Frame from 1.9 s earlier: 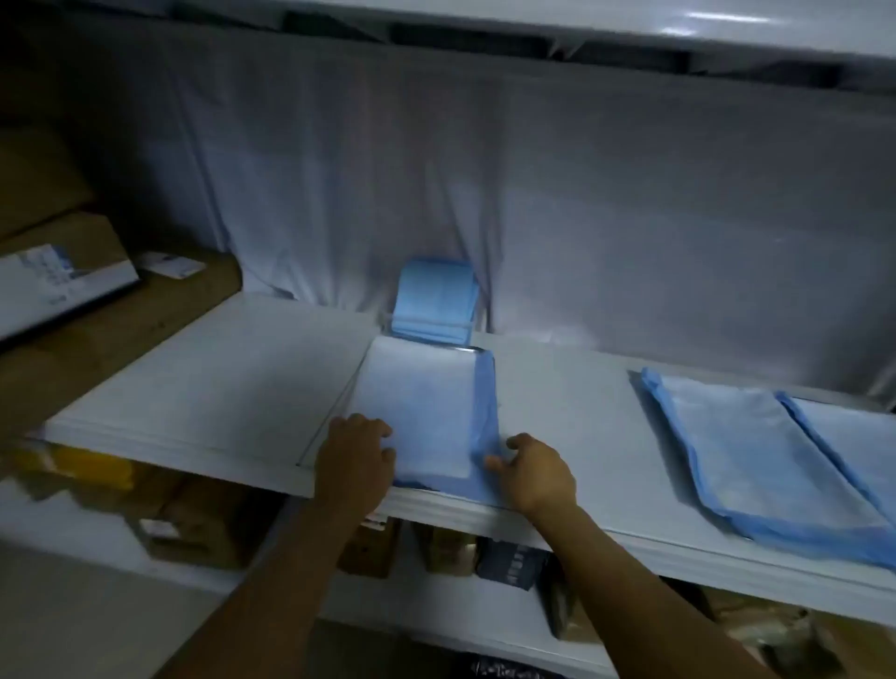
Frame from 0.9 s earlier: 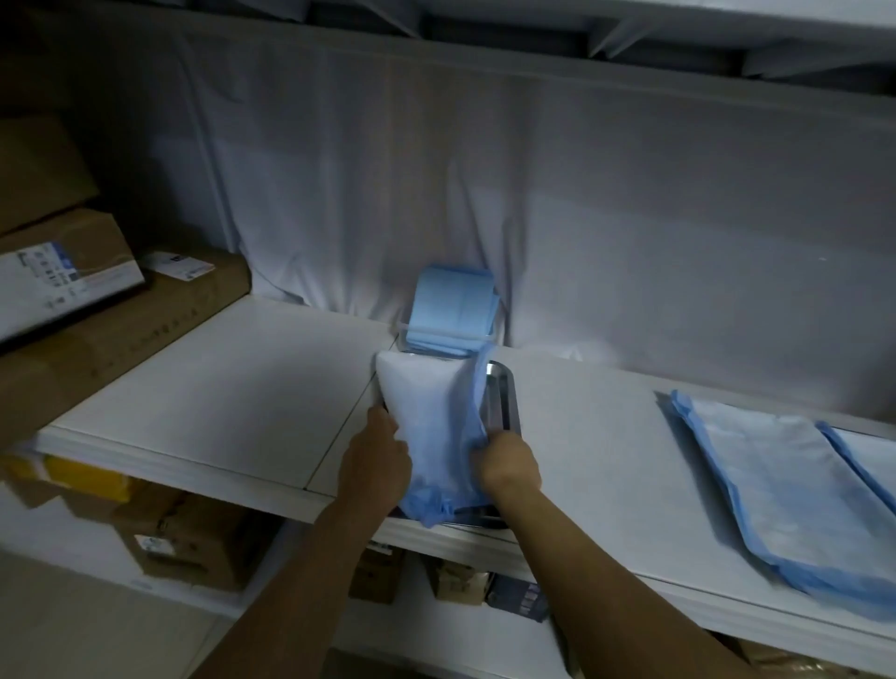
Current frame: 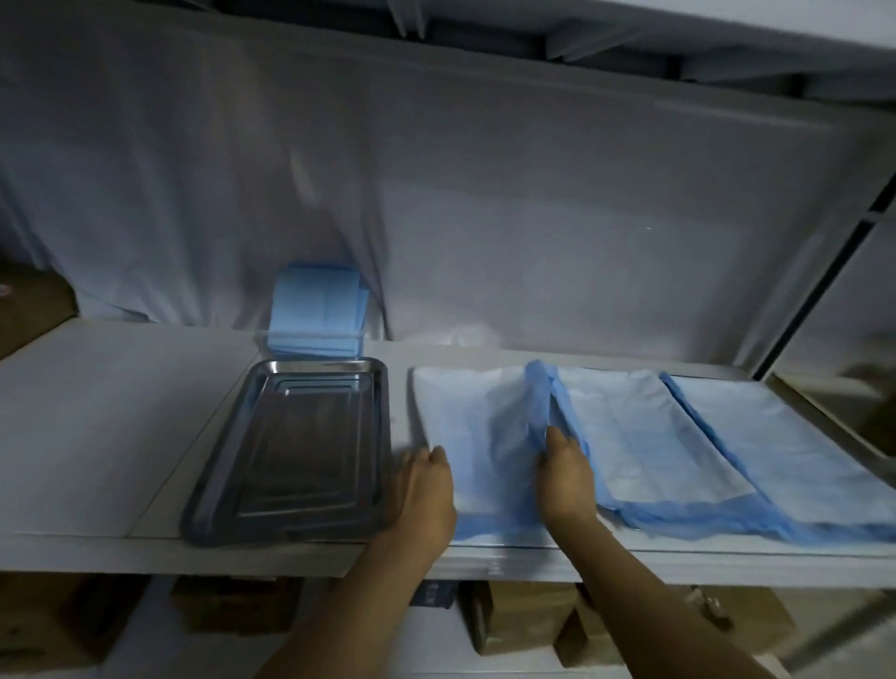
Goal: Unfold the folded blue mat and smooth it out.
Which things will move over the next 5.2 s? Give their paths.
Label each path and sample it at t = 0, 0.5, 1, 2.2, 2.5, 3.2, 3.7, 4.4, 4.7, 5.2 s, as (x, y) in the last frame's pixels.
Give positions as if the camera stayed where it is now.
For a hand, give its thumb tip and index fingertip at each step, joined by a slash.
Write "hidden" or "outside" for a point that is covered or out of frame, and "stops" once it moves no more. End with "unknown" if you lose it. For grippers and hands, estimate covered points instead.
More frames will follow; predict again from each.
blue and white mat: (644, 451) (644, 451) (637, 444) (473, 464) (478, 471) (432, 450) stops
blue and white mat: (784, 455) (784, 455) (784, 455) (784, 455) (784, 455) (784, 455) (793, 452) (693, 464) (588, 446) (487, 474)
left hand: (437, 488)/(436, 450) (510, 473)/(513, 454) (580, 459)/(584, 465) (441, 454)/(431, 413) (463, 454)/(465, 431) (705, 448)/(713, 452) (728, 449)/(742, 458) (644, 431)/(641, 428) (569, 396)/(588, 392) (427, 449)/(421, 421)
right hand: (550, 448)/(537, 449) (593, 442)/(605, 422) (644, 484)/(653, 474) (520, 486)/(509, 484) (536, 477)/(516, 467) (783, 474)/(777, 457) (768, 483)/(772, 477) (688, 456)/(676, 450) (644, 434)/(642, 459) (553, 464)/(547, 441)

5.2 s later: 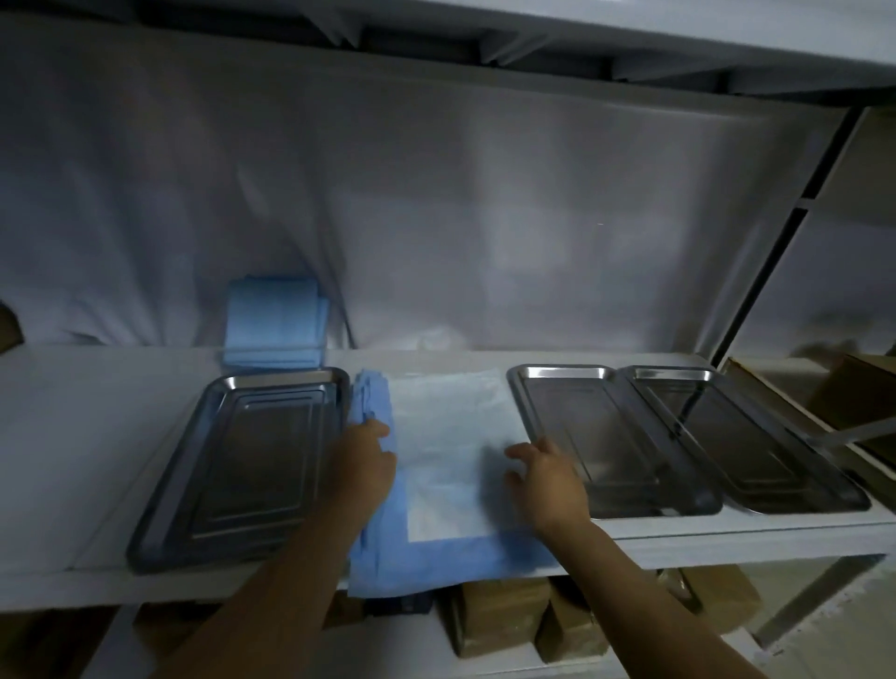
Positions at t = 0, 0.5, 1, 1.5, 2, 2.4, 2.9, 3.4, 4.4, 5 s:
blue and white mat: (448, 476) (435, 474) (434, 475) (420, 481) (443, 517) (465, 484) (457, 492) (459, 534) (423, 478) (395, 302)
left hand: (386, 455)/(380, 428) (384, 460)/(380, 457) (364, 468)/(366, 456) (374, 485)/(377, 488) (432, 448)/(409, 365) (390, 409)/(406, 413) (374, 381)/(391, 367) (387, 366)/(375, 352) (352, 342)/(347, 336) (321, 187)/(338, 135)
right hand: (511, 462)/(506, 439) (470, 484)/(472, 467) (389, 543)/(389, 536) (485, 434)/(479, 441) (497, 388)/(495, 403) (514, 402)/(535, 387) (624, 377)/(608, 355) (649, 361)/(642, 345) (612, 283)/(600, 273) (527, 209)/(522, 208)

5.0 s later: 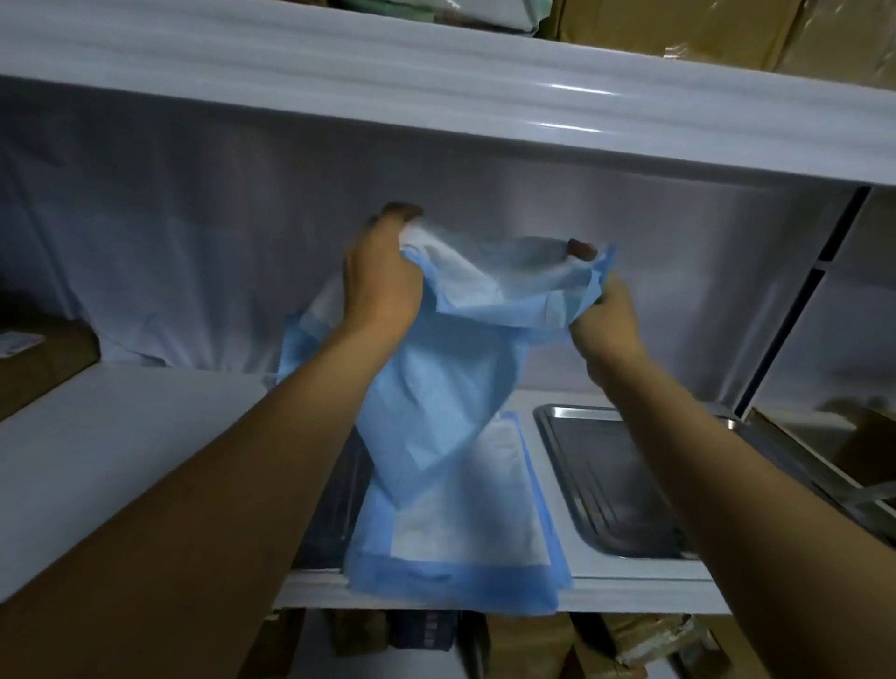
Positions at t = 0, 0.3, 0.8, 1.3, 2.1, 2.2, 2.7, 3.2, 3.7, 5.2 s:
blue and white mat: (448, 343) (449, 424) (427, 474) (390, 495) (437, 471) (453, 474) (445, 485) (440, 488) (478, 505) (469, 510)
left hand: (399, 249)/(414, 207) (412, 439)/(426, 431) (490, 558)/(480, 534) (413, 427)/(439, 447) (427, 474)/(433, 466) (437, 491)/(440, 490) (399, 452)/(422, 452) (369, 484)/(390, 487) (431, 558)/(423, 555) (440, 401)/(445, 401)
right hand: (566, 269)/(560, 267) (584, 420)/(585, 398) (601, 452)/(605, 437) (423, 439)/(409, 411) (551, 436)/(550, 433) (555, 457)/(562, 463) (519, 545)/(532, 524) (564, 536)/(565, 527) (617, 585)/(610, 556) (528, 422)/(529, 423)

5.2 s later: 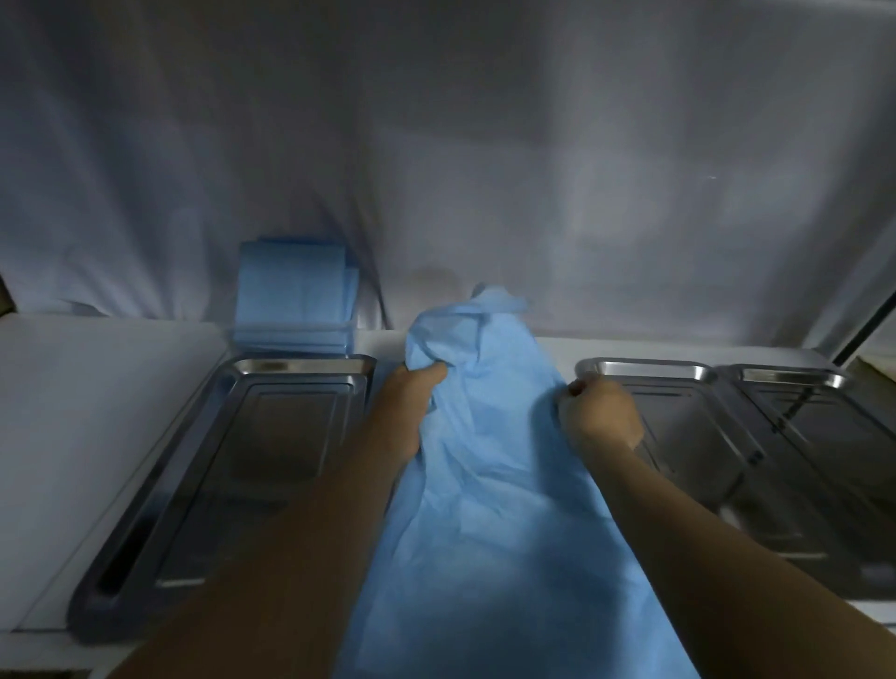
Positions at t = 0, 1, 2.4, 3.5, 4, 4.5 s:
blue and white mat: (497, 511) (503, 489) (509, 478) (486, 532) (496, 534) (498, 550)
left hand: (455, 364)/(462, 365) (400, 375)/(393, 358) (440, 322)/(457, 278) (321, 594)/(306, 601) (378, 628)/(370, 631) (388, 678)/(376, 667)
right hand: (576, 388)/(575, 388) (553, 369)/(548, 357) (535, 354)/(564, 306) (713, 632)/(687, 577) (700, 603)/(714, 611) (722, 637)/(746, 647)

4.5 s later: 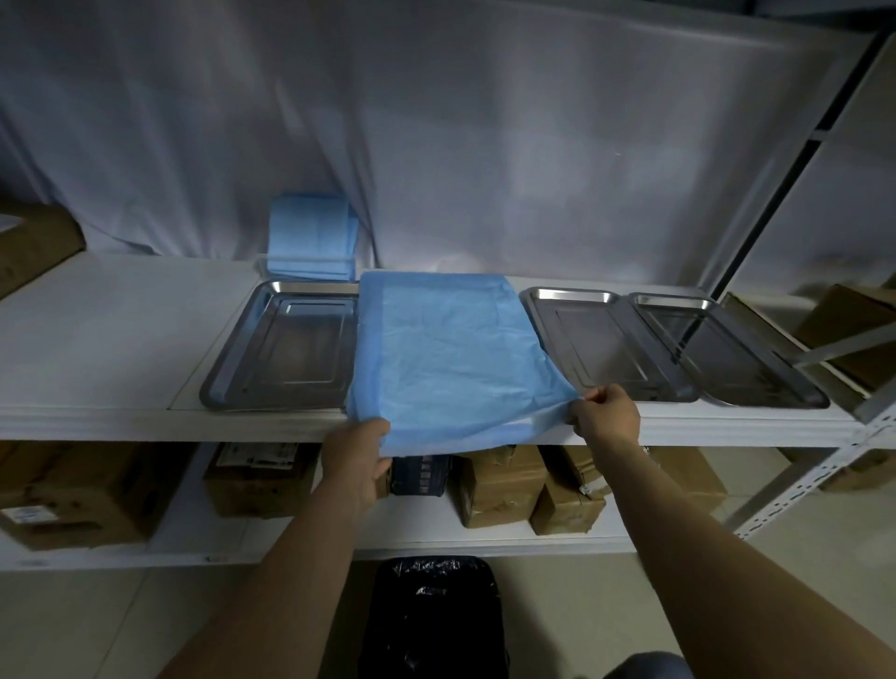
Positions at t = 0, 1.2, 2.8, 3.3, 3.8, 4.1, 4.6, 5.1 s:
blue and white mat: (451, 361) (457, 375) (460, 380) (460, 372) (458, 364) (457, 352) (451, 351) (447, 346)
left hand: (388, 427)/(381, 424) (387, 438)/(381, 438) (392, 348)/(382, 348) unknown
right hand: (574, 406)/(582, 402) (564, 438)/(570, 452) (562, 337)/(565, 336) (535, 314)/(536, 325) (532, 299)/(538, 305) (535, 294)/(540, 296) (454, 324)/(461, 312) (550, 359)/(557, 358)

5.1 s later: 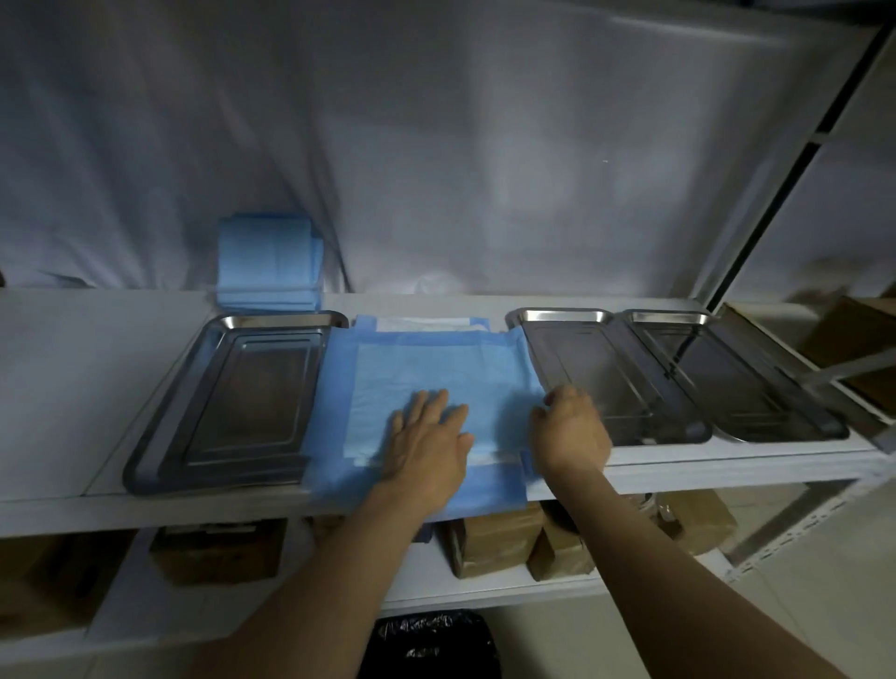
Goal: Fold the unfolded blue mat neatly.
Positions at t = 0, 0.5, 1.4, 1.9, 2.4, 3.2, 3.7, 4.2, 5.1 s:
blue and white mat: (427, 392) (428, 393) (395, 386) (391, 381) (421, 398) (409, 404) (413, 408) (405, 417) (414, 413)
left hand: (467, 426)/(462, 394) (475, 452)/(472, 414) (399, 394)/(403, 385) (388, 380)/(414, 382) (426, 397)/(423, 408) (399, 410)/(386, 418) (390, 401)/(386, 385) (393, 395)/(386, 415) (419, 404)/(386, 371)
right hand: (546, 402)/(553, 399) (547, 423)/(556, 447) (455, 382)/(453, 407) (446, 384)/(448, 400) (485, 421)/(475, 394) (446, 440)/(437, 411) (401, 353)/(412, 379) (361, 333)/(400, 339) (435, 398)/(438, 370)

